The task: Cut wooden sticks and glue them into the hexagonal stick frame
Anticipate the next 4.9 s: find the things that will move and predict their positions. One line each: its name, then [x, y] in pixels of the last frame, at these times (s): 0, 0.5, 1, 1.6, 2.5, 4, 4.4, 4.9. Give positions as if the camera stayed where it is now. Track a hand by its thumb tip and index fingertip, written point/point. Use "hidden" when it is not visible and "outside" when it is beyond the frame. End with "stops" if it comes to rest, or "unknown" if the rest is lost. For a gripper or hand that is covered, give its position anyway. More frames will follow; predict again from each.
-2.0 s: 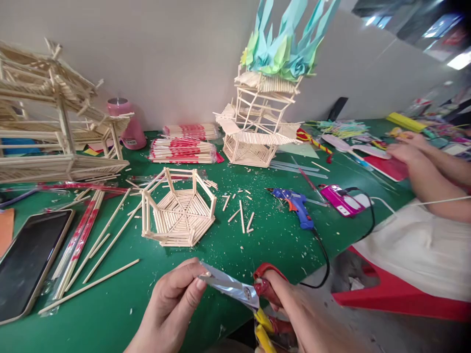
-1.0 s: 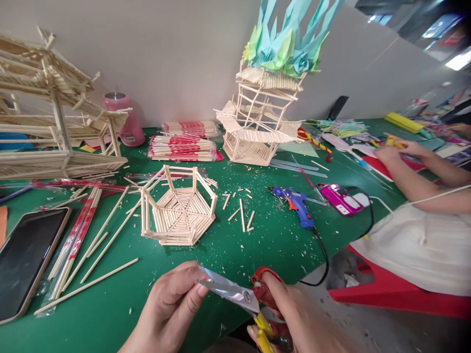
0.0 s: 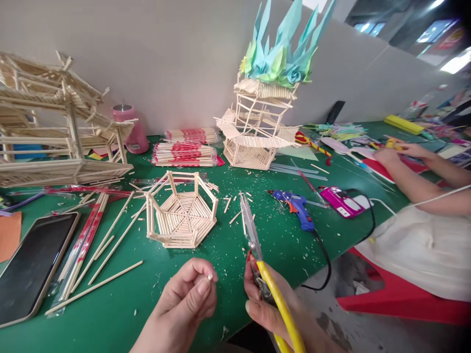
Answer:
red and yellow handled scissors: [258, 263] [251, 264] [255, 265] [244, 265] [250, 287] [244, 295] stops
short wooden stick: [210, 278] [209, 294] [212, 272] [225, 275] [198, 266] [195, 270] [194, 267] [197, 271]
left hand: [210, 274]/[216, 281] [212, 271]/[213, 273] [203, 260]/[201, 268] [224, 292]/[232, 282] [196, 270]/[201, 264] [193, 273]/[199, 277] [195, 271]/[200, 271] [195, 274]/[201, 277]
right hand: [250, 301]/[251, 284] [238, 283]/[238, 278] [231, 284]/[235, 269] [218, 283]/[232, 264] [259, 313]/[256, 283] [250, 320]/[243, 289] [243, 319]/[243, 287] [248, 317]/[246, 288]

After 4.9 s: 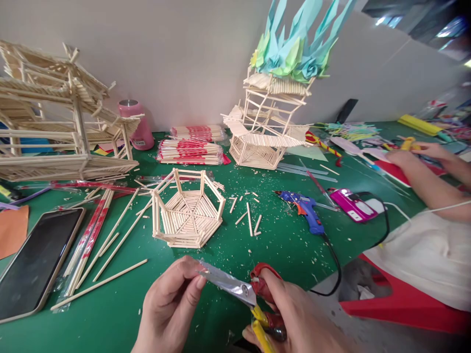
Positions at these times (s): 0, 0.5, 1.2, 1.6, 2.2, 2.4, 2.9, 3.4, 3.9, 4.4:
red and yellow handled scissors: [252, 297] [278, 233] [266, 223] stops
short wooden stick: [204, 274] hidden hidden [174, 278] [170, 235] [171, 233] [172, 232] [181, 233] [183, 233] [179, 233]
left hand: [202, 277]/[208, 281] [220, 293]/[233, 282] [202, 282]/[210, 292] [171, 281]/[177, 282] [159, 234]/[167, 224] [161, 234]/[170, 231] [160, 233]/[172, 235] stops
right hand: [255, 323]/[253, 292] [272, 245]/[281, 237] [210, 285]/[194, 284] [191, 266]/[185, 268] [188, 230]/[181, 231] [188, 229]/[179, 233] [186, 229]/[177, 233] [198, 234]/[193, 225] [200, 234]/[194, 232] [197, 232]/[190, 234]

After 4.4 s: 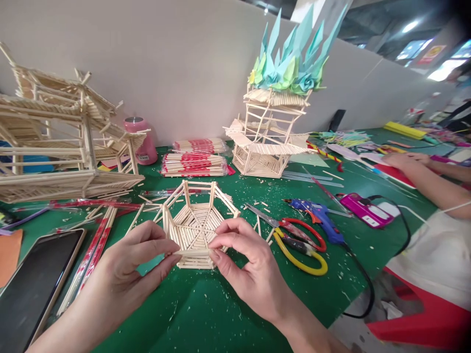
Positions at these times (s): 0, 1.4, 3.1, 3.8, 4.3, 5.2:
red and yellow handled scissors: [284, 233] [287, 234] [299, 310] [290, 311] [288, 318] [290, 324]
short wooden stick: [195, 252] [241, 311] [245, 288] [239, 287] [242, 293] [240, 300]
left hand: [178, 253]/[184, 257] [248, 294]/[262, 301] [247, 294]/[259, 283] [242, 296]/[257, 287] [245, 300]/[264, 290] [239, 307]/[262, 305]
right hand: [215, 250]/[208, 252] [299, 243]/[295, 228] outside/[299, 276] outside/[288, 282] outside/[286, 302] outside/[284, 295]

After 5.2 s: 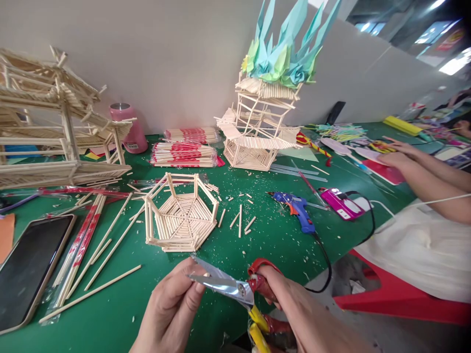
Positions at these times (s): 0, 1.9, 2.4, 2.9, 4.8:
red and yellow handled scissors: [248, 295] hidden hidden hidden [245, 311]
left hand: [203, 282]/[220, 281] [203, 280]/[213, 270] [199, 280]/[217, 273] [196, 281]/[209, 284] [191, 291]/[209, 289]

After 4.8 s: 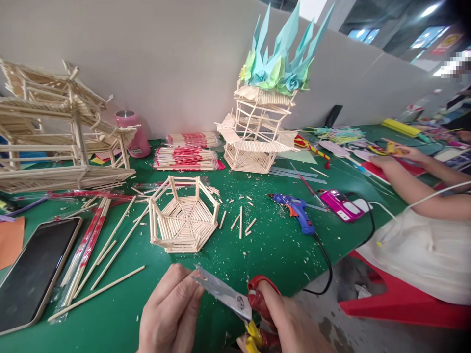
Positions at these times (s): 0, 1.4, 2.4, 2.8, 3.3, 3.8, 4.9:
red and yellow handled scissors: [247, 310] [247, 305] [273, 245] [270, 224] [264, 226] stops
short wooden stick: [200, 280] [200, 278] [205, 282] [204, 279] [192, 276] [179, 272] [181, 240]
left hand: [194, 288]/[211, 286] [196, 281]/[217, 276] [202, 283]/[212, 281] [202, 281]/[208, 272] [223, 284]/[223, 303] unknown
right hand: [253, 343]/[245, 293] [254, 334]/[248, 299] [261, 254]/[269, 252] [270, 237]/[276, 230] [227, 299]/[214, 291] [206, 267]/[196, 269] [193, 243]/[190, 239]

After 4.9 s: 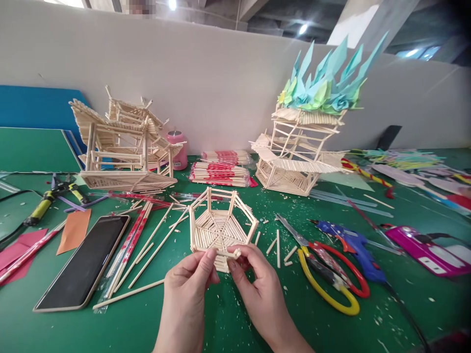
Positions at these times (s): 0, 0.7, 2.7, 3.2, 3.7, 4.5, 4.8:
red and yellow handled scissors: [313, 257] [313, 257] [311, 255] [343, 275] [329, 296] [294, 345] [292, 347]
short wooden stick: [220, 253] [221, 253] hidden [252, 301] [244, 306] stops
left hand: [219, 250]/[216, 279] [222, 249]/[218, 263] unknown
right hand: [231, 258]/[227, 254] [231, 259]/[227, 258] [332, 273]/[326, 257] [327, 287]/[334, 270] unknown

